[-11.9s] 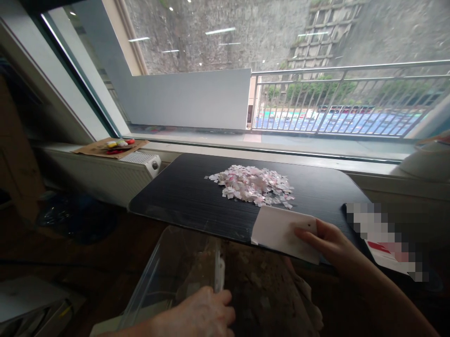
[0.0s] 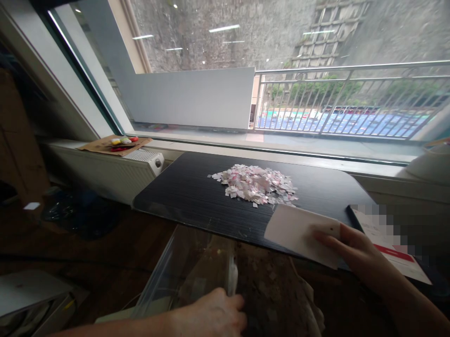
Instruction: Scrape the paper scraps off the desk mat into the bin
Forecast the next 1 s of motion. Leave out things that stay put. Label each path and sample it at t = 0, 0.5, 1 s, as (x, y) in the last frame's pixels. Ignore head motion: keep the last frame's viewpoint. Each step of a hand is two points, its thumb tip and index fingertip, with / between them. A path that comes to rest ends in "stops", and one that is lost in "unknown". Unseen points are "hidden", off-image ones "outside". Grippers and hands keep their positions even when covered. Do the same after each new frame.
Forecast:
white plastic scraper: (302, 234) (285, 212) (293, 227)
small paper scrap: (255, 205) (255, 213) (258, 234)
right hand: (313, 230)/(307, 230) (292, 211)/(288, 212) (302, 224)/(297, 227)

